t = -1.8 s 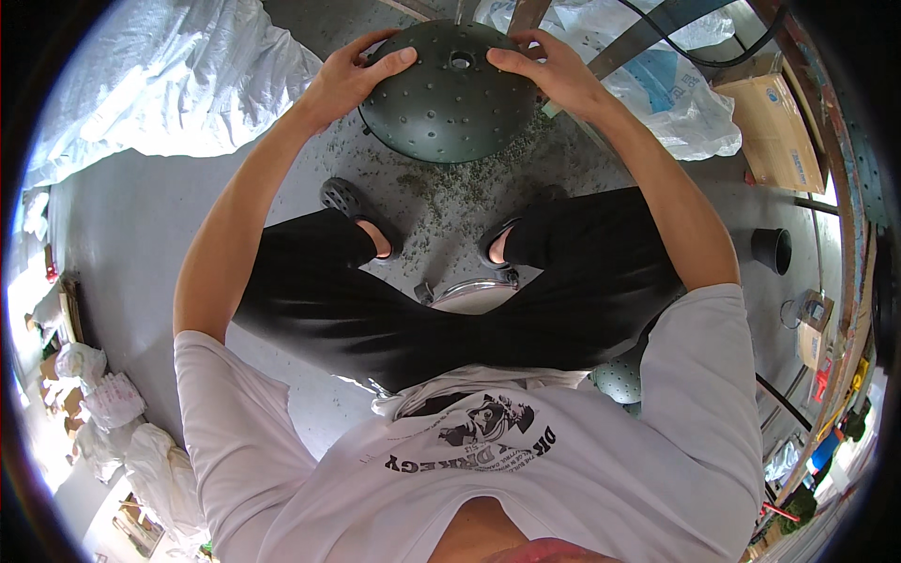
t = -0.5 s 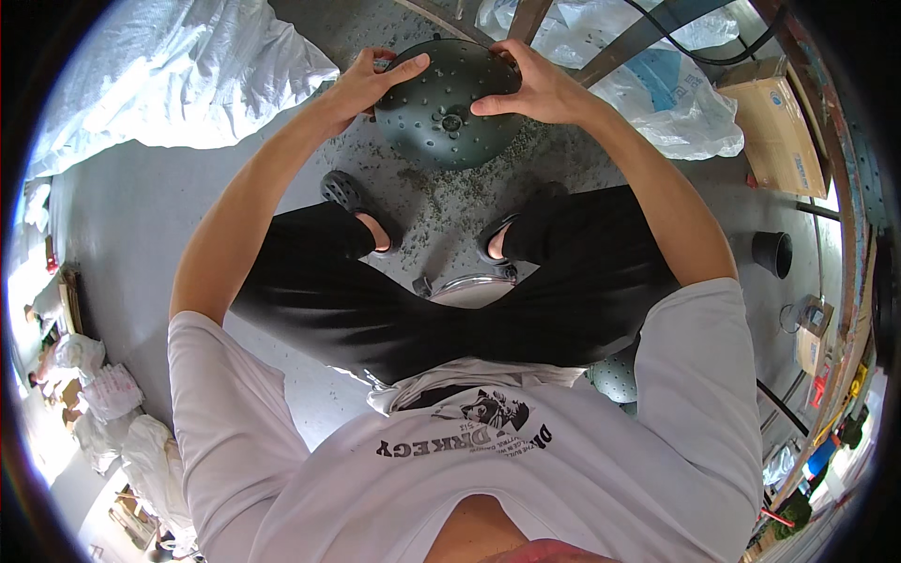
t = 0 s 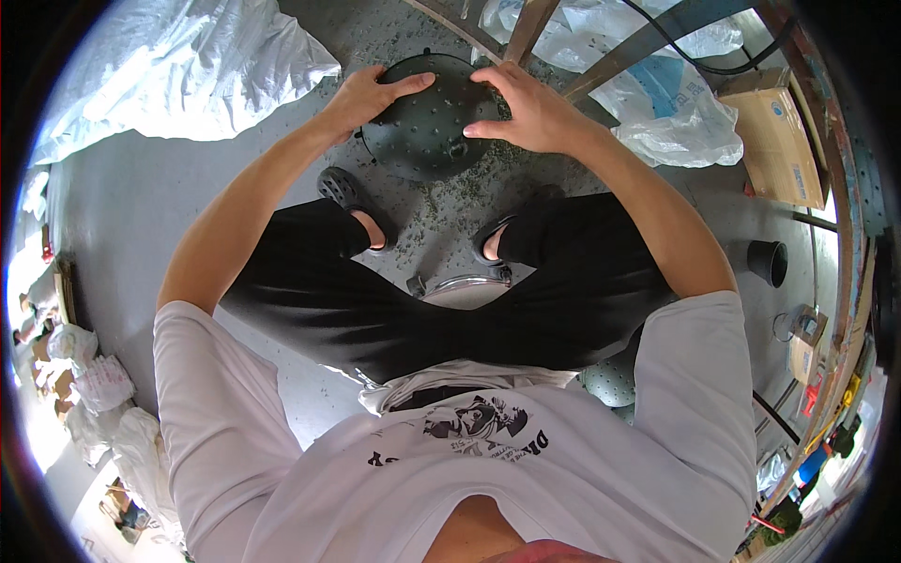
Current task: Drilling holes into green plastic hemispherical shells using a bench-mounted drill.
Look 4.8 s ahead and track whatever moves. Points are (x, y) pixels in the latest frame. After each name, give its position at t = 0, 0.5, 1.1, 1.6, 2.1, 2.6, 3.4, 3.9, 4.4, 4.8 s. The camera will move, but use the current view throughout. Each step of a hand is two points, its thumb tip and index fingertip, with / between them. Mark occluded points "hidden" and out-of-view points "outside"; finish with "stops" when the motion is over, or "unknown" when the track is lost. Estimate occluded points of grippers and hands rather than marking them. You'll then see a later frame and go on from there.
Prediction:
dark green plastic hemispherical shell: (429, 117) (436, 131) (431, 135) (425, 143) (416, 144) (411, 143) (424, 129) (423, 138) (414, 122) (419, 127)
left hand: (430, 77)/(408, 87) (448, 99)/(418, 105) (443, 102)/(419, 110) (451, 118)/(425, 106) (442, 113)/(419, 111) (442, 112)/(412, 111) (452, 90)/(409, 87) (455, 99)/(411, 92) (439, 96)/(404, 89) (444, 99)/(409, 91)
right hand: (473, 130)/(479, 76) (467, 128)/(477, 112) (469, 132)/(475, 124) (465, 139)/(473, 128) (505, 106)/(505, 98) (456, 135)/(467, 121) (450, 156)/(456, 149) (472, 117)/(486, 121) (464, 120)/(470, 108) (464, 122)/(470, 111)

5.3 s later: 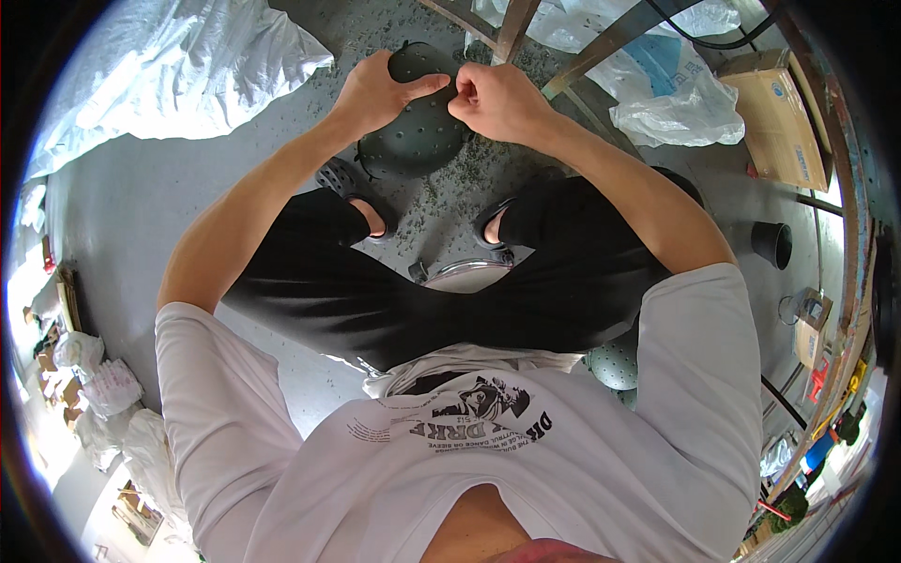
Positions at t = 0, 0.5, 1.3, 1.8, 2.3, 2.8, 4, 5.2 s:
dark green plastic hemispherical shell: (411, 110) (396, 98) (420, 90) (429, 98) (430, 78) (442, 64) stops
left hand: (448, 86)/(402, 78) (404, 68)/(379, 69) (384, 64)/(362, 49) (395, 81)/(387, 48) (377, 62)/(370, 42) (387, 68)/(375, 35) (409, 73)/(387, 20) (402, 46)/(392, 14)
right hand: (457, 101)/(469, 95) (506, 91)/(509, 87) (491, 84)/(478, 90) (480, 53)/(490, 83) (477, 47)/(489, 44) (476, 53)/(498, 19) (475, 61)/(496, 20) (485, 39)/(506, 17)

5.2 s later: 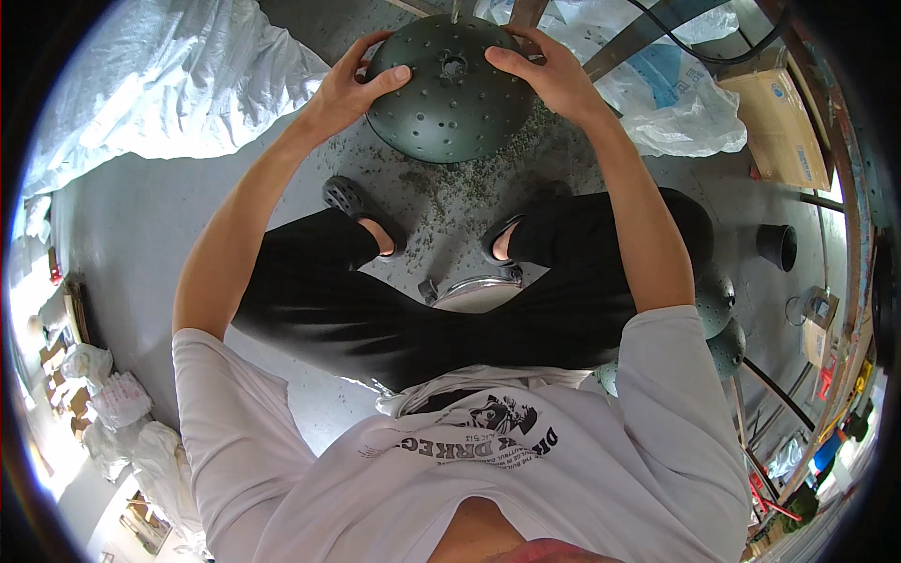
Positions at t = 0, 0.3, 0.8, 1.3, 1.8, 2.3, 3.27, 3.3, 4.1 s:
dark green plastic hemispherical shell: (450, 89) (451, 89) (451, 90) (449, 90) (450, 88) (454, 86) (437, 115) (438, 117) (425, 105)
left hand: (407, 69)/(394, 35) (407, 68)/(395, 36) (412, 72)/(391, 37) (410, 68)/(389, 38) (410, 68)/(389, 39) (408, 63)/(392, 36) (415, 86)/(383, 69) (418, 89)/(386, 71) (385, 70)/(358, 65)
right hand: (489, 60)/(509, 34) (487, 60)/(508, 33) (489, 57)/(510, 33) (490, 56)/(510, 35) (493, 54)/(515, 32) (496, 51)/(517, 31) (469, 114)/(477, 56) (468, 116)/(474, 57) (490, 69)/(483, 61)

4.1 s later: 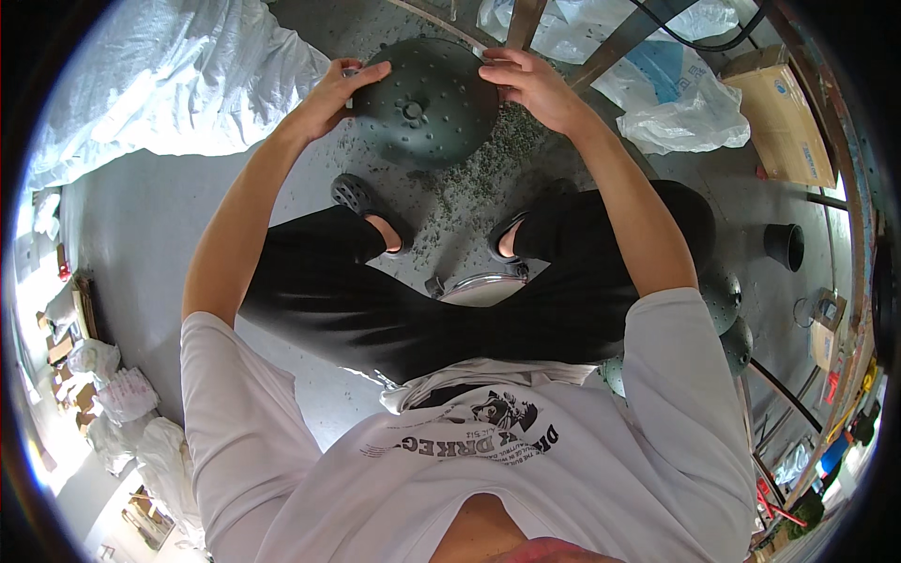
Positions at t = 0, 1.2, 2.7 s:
dark green plastic hemispherical shell: (427, 103) (430, 110) (451, 116)
left hand: (387, 69)/(362, 66) (371, 122)/(373, 69) (410, 130)/(398, 76)
right hand: (488, 66)/(482, 59) (482, 77)/(464, 62) (473, 121)/(478, 59)

